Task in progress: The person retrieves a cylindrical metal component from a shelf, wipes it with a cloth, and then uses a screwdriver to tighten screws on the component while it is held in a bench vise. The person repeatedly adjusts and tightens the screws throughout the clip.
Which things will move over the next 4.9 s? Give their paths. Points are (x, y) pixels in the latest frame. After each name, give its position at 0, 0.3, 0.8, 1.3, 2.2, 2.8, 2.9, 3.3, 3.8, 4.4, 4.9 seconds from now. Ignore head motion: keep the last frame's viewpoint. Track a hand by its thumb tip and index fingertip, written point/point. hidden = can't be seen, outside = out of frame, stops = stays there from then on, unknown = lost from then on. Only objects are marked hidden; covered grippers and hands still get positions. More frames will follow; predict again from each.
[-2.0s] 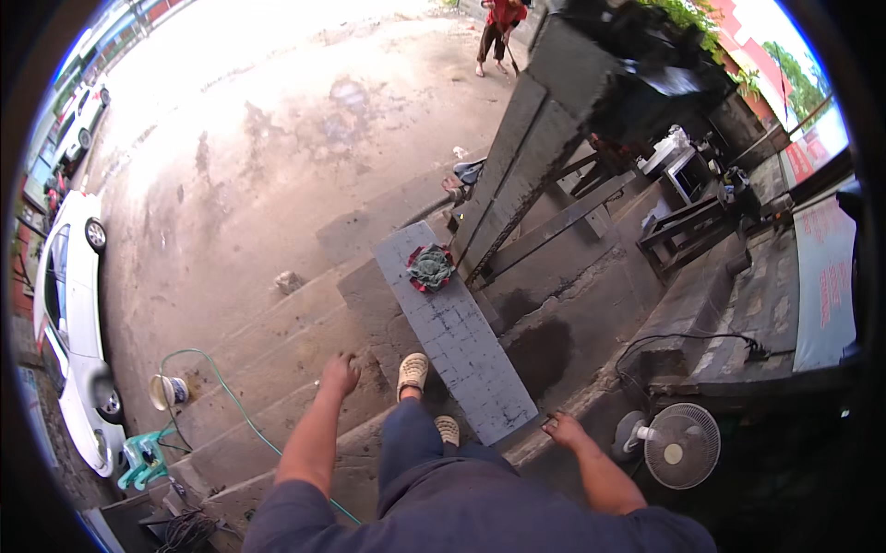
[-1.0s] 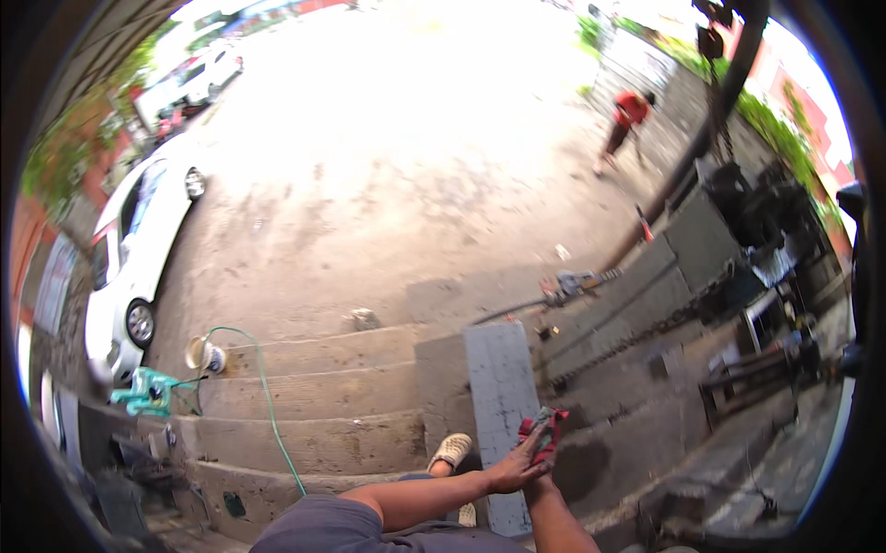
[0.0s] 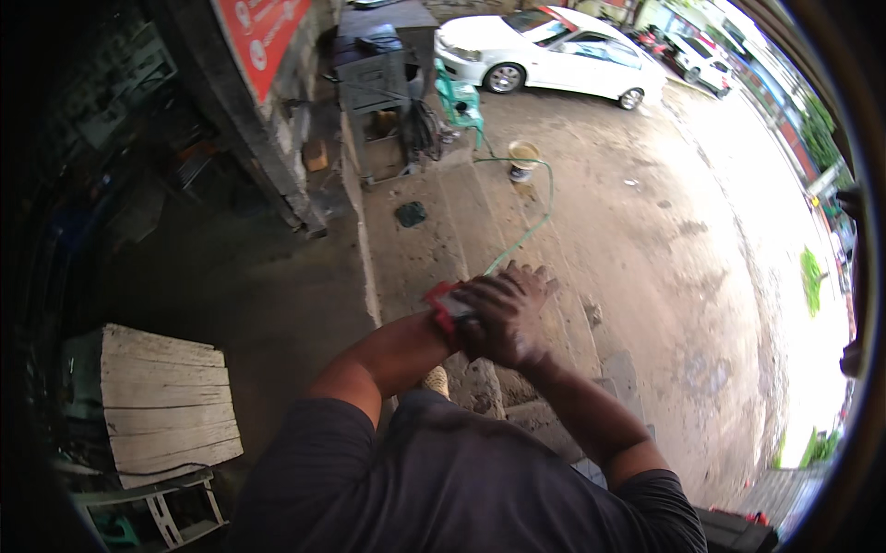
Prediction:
red and green rag: (454, 312) (375, 224) (261, 267) (185, 155) (77, 179) (57, 224) (55, 218) (44, 245) (35, 247) (30, 270) (30, 264)
left hand: (539, 324)/(562, 290) (386, 241)/(376, 209) (288, 269)/(275, 254) (200, 173)/(201, 170) (99, 193)/(95, 182) (58, 240)/(68, 236) (58, 231)/(64, 234) (48, 259)/(53, 249) (38, 261)/(44, 254) (35, 275)/(37, 279) (29, 274)/(36, 264)
right hand: (467, 316)/(464, 297) (391, 232)/(384, 226) (281, 243)/(268, 265) (157, 202)/(147, 209) (97, 187)/(99, 212) (60, 199)/(59, 216) (67, 231)/(59, 227) (60, 247)/(61, 249) (44, 251)/(40, 251) (36, 275)/(33, 273) (35, 269)/(36, 268)

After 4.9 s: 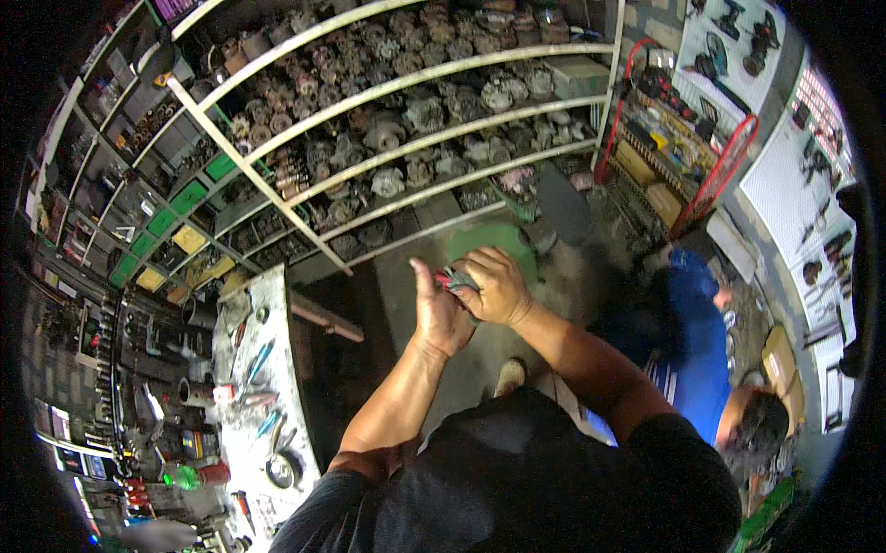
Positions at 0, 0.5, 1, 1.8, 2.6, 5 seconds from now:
red and green rag: (455, 281) (470, 154) (556, 104) (526, 140) hidden (538, 133)
left hand: (405, 255)/(473, 246) (472, 150)/(495, 152) (468, 68)/(504, 54) (521, 138)/(515, 150) (535, 204)/(538, 207) (530, 143)/(521, 143)
right hand: (453, 279)/(460, 260) (466, 158)/(462, 152) (544, 107)/(547, 102) (538, 130)/(528, 148) (597, 45)/(592, 40) (586, 128)/(541, 134)

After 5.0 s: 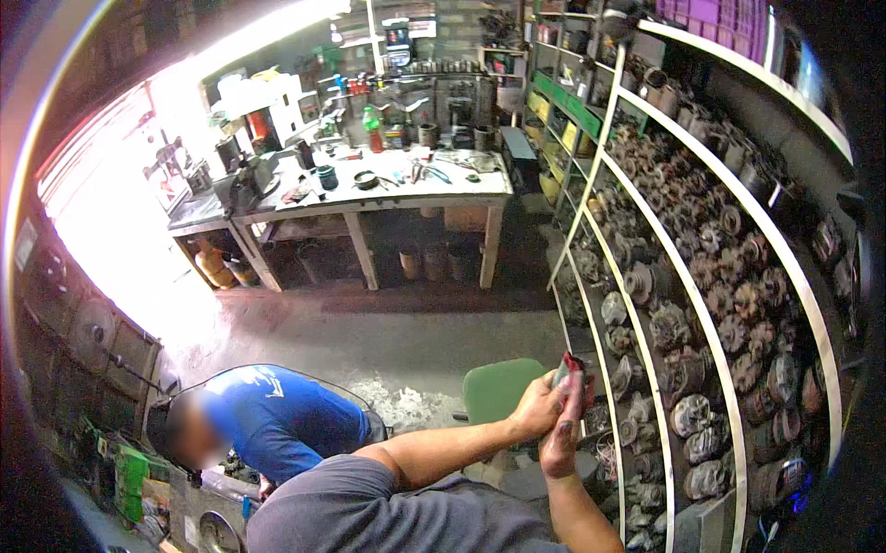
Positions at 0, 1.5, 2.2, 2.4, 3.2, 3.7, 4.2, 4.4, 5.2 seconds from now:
red and green rag: (569, 380) (402, 267) (338, 207) (380, 176) (339, 211) (275, 199) (271, 187) (259, 189) (309, 187)
left hand: (567, 379)/(574, 376) (390, 246)/(427, 260) (395, 215)/(400, 201) (390, 198)/(395, 183) (340, 220)/(329, 203) (269, 194)/(276, 202) (264, 199)/(277, 200) (254, 183)/(265, 186) (302, 200)/(308, 185)
right hand: (543, 425)/(560, 376) (386, 272)/(398, 251) (343, 214)/(335, 213) (367, 154)/(370, 158) (326, 199)/(330, 215) (271, 197)/(272, 222) (259, 190)/(257, 191) (271, 195)/(260, 183) (303, 203)/(311, 194)

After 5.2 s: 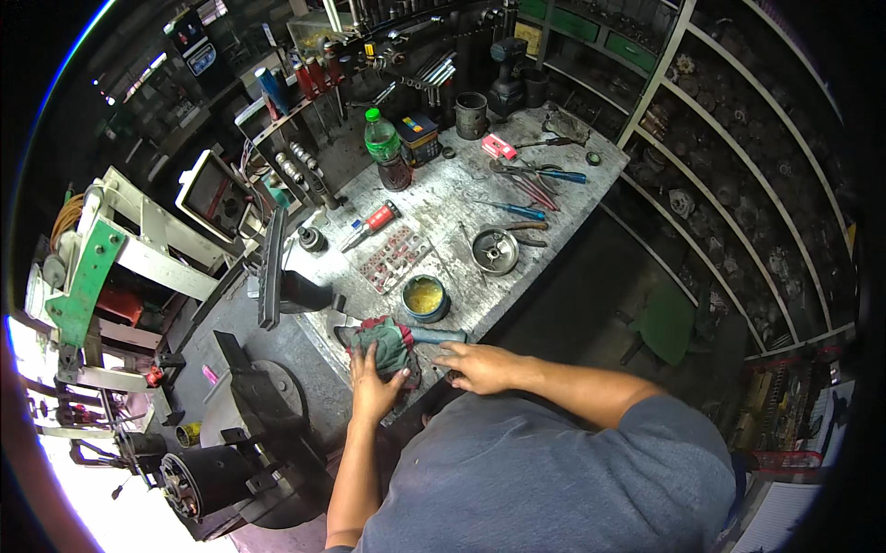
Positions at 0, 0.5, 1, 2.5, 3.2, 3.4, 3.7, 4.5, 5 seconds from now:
red and green rag: (381, 344) (380, 340) (325, 365) (368, 366) (419, 329) (405, 300) (350, 331) (358, 347) (361, 346)
round metal motor end cap: (494, 250) (494, 250) (502, 220) (397, 371) (383, 346) (347, 371) (367, 366) (374, 379) (372, 383)
left hand: (404, 373)/(370, 342) (395, 362)/(379, 344) (323, 376)/(311, 364) (357, 360)/(378, 338) (397, 358)/(374, 337) (351, 364)/(341, 347) (364, 348)/(355, 331) (350, 359)/(350, 345) (362, 375)/(360, 364)
right hand: (455, 386)/(433, 359) (509, 308)/(503, 286) (507, 216)/(498, 217) (403, 346)/(377, 335) (425, 340)/(401, 326) (420, 298)/(403, 281) (380, 356)/(373, 328) (370, 367)/(350, 332) (350, 335)/(337, 340)

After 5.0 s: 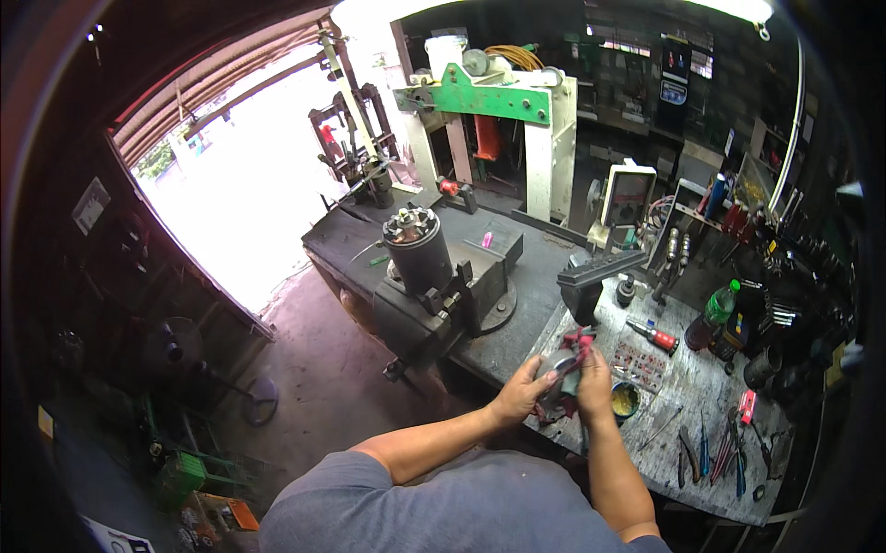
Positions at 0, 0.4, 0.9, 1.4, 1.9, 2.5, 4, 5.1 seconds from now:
red and green rag: (576, 362) (596, 356) (547, 387) (590, 357) (565, 392) (584, 361) (592, 382) (592, 382)
long thin metal bolt: (664, 426) (664, 426) (664, 426) (664, 426) (664, 426) (664, 426) (661, 390) (574, 423)
left hand: (556, 370)/(561, 366) (579, 384)/(559, 340) (540, 351)/(577, 367) (511, 333)/(562, 341) (542, 383)/(563, 348) (560, 418)/(569, 372) (544, 424)/(558, 362) (538, 419)/(548, 354)
right hand: (585, 350)/(573, 342) (599, 349)/(591, 353) (531, 421)/(546, 377) (604, 371)/(608, 348) (544, 424)/(542, 410) (586, 390)/(585, 362) (652, 393)/(654, 384) (562, 428)/(586, 394)

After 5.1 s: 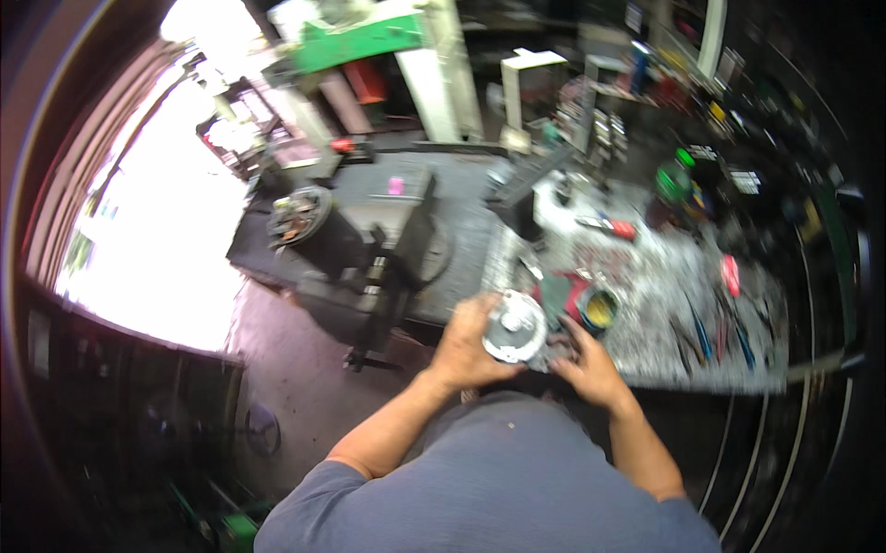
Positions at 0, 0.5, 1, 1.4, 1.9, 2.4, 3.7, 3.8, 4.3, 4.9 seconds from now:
round metal motor end cap: (514, 328) (506, 330) (447, 339) (376, 316) (363, 322) (242, 165) (286, 188) (298, 199) (314, 208) (320, 213)
long thin metal bolt: (556, 354) (525, 352) (493, 362) (424, 331) (404, 374) (328, 167) (344, 217) (327, 221) (328, 222) hidden
left hand: (516, 363)/(501, 293) (531, 361)/(488, 304) (443, 384)/(420, 303) (375, 364)/(364, 275) (368, 372)/(345, 279) (226, 234)/(221, 121) (277, 235)/(289, 152) (287, 244)/(301, 166) (304, 254)/(316, 176) (317, 254)/(318, 180)
right hand: (546, 364)/(559, 317) (528, 346)/(524, 298) (472, 325)/(464, 299) (379, 342)/(414, 286) (368, 376)/(403, 274) (275, 221)/(269, 189) (310, 237)/(311, 219) (326, 235)/(327, 216) (311, 228)/(309, 211) (316, 225)/(331, 214)

